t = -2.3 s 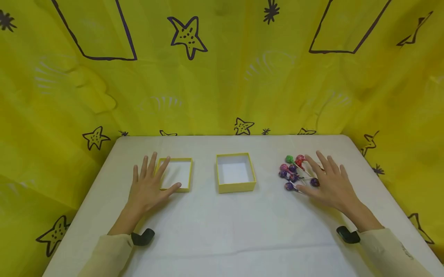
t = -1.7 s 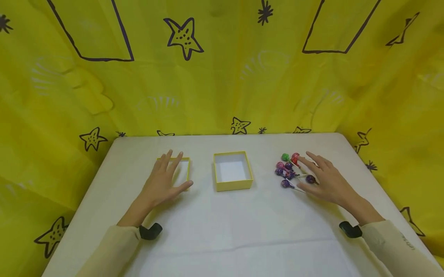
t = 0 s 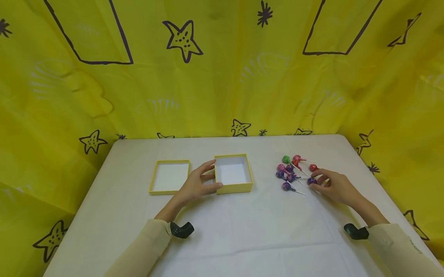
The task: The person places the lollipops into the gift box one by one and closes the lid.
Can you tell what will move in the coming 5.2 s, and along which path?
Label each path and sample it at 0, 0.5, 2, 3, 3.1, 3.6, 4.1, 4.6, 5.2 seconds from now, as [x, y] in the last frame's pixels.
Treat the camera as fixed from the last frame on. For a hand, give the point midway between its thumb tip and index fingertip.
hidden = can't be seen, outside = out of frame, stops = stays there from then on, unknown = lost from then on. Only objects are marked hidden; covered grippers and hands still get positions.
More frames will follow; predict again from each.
purple lollipop: [312, 182] [313, 182] [282, 151] [236, 153] [233, 156] [225, 169] [222, 178] [221, 181] [221, 182]
right hand: [314, 183] [315, 183] [287, 154] [240, 155] [237, 157] [228, 170] [226, 180] [224, 185] [223, 185]

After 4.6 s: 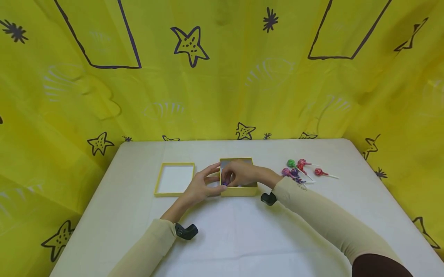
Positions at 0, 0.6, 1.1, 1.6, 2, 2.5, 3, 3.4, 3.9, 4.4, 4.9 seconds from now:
right hand: [229, 187] [228, 188] [230, 186] [234, 172] [243, 162] [263, 161] [277, 166] [286, 176] [294, 187] [295, 192] [295, 193]

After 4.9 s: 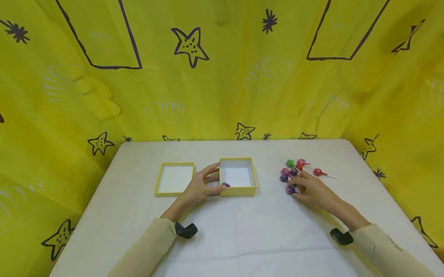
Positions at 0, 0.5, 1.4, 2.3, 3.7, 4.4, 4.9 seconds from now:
purple lollipop: [291, 190] [291, 189] [293, 174] [268, 157] [234, 160] [227, 173] [226, 178]
right hand: [294, 192] [295, 192] [296, 175] [272, 159] [237, 163] [230, 176] [229, 181]

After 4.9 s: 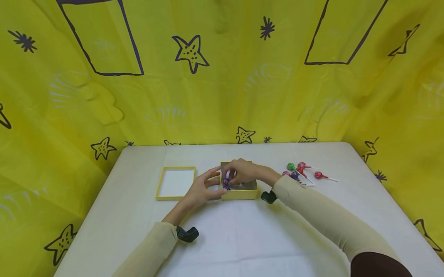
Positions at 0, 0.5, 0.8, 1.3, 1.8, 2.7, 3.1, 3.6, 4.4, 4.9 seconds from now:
right hand: [230, 184] [228, 186] [229, 186] [229, 186] [230, 185] [242, 170] [250, 166] [258, 167] [281, 176] [293, 183]

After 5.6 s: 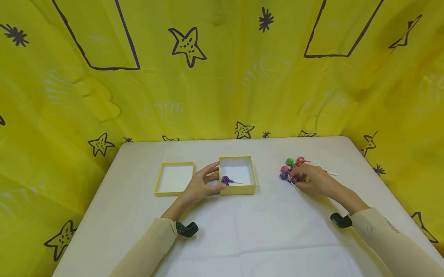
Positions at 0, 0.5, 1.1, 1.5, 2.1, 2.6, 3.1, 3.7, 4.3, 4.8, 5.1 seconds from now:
purple lollipop: [295, 179] [295, 179] [295, 179] [295, 179] [296, 174] [292, 158] [281, 150] [258, 146] [242, 148] [233, 158] [230, 162]
right hand: [297, 182] [297, 182] [298, 182] [297, 182] [298, 176] [295, 162] [283, 154] [261, 148] [244, 150] [235, 160] [232, 165]

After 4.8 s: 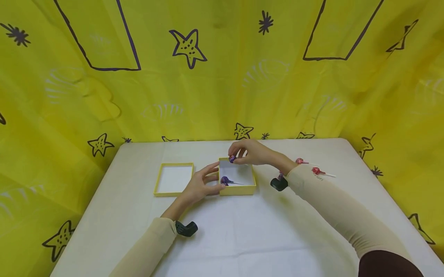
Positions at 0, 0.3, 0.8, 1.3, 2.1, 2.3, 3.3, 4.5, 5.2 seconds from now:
purple lollipop: [232, 158] [230, 163] [226, 168] [224, 172] [224, 174] stops
right hand: [235, 161] [232, 165] [228, 171] [227, 174] [226, 175] [225, 175] [226, 175] [247, 163] [270, 157]

